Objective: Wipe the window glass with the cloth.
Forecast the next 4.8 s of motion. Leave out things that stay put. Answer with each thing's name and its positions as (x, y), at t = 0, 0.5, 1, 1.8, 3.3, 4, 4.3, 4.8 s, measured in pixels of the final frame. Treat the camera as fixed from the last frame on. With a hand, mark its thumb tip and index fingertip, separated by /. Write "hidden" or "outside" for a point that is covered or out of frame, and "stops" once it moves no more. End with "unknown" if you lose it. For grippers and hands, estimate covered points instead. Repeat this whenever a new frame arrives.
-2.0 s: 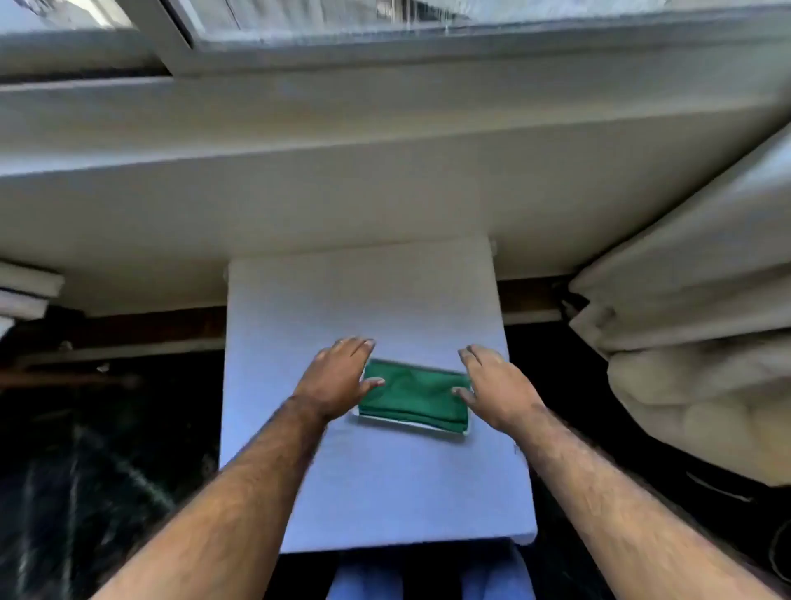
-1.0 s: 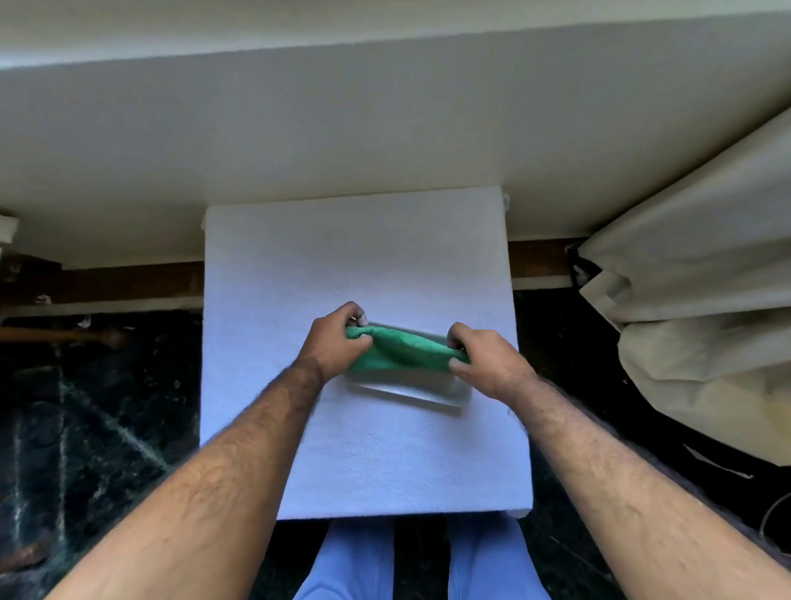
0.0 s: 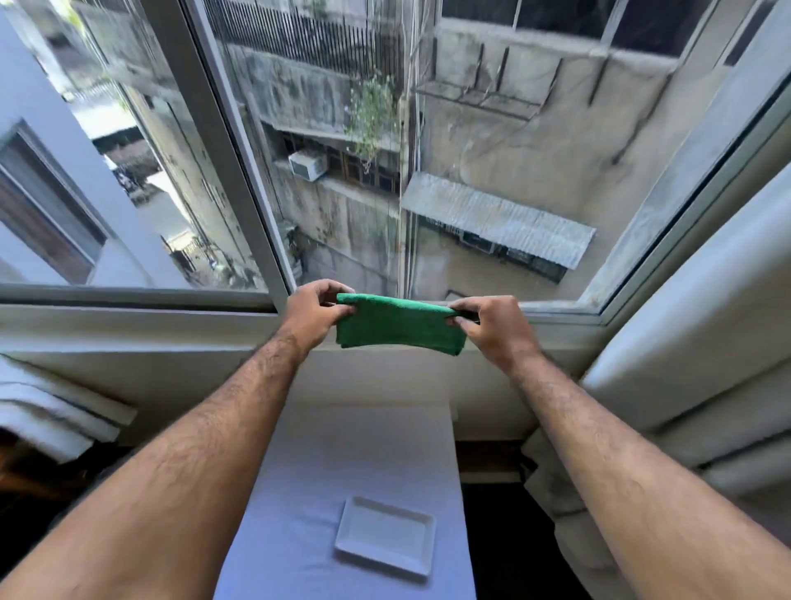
folded green cloth: (399, 323) (393, 87) outside outside outside outside outside outside
left hand: (350, 316)/(348, 297) (307, 48)/(318, 16) outside outside outside outside outside unknown
right hand: (456, 318)/(449, 305) (489, 99)/(475, 85) outside outside outside outside outside outside

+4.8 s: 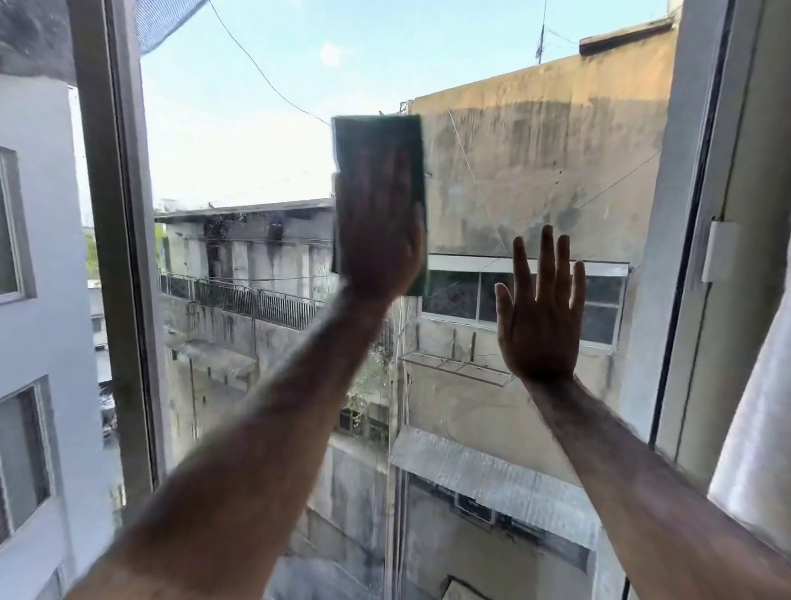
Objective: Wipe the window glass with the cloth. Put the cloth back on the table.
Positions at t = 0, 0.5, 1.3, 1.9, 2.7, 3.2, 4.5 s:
folded green cloth: (379, 202) (228, 233) (366, 311) (365, 316) (394, 290) (358, 303) outside
left hand: (398, 199)/(392, 146) (253, 226)/(213, 188) (352, 276)/(375, 255) (335, 262)/(355, 236) (353, 246)/(341, 224) (250, 303)/(264, 301) outside
right hand: (506, 279)/(530, 234) (506, 279)/(532, 234) (506, 279)/(531, 234) (505, 280)/(530, 235) (411, 329)/(426, 299) (430, 293)/(426, 302) outside

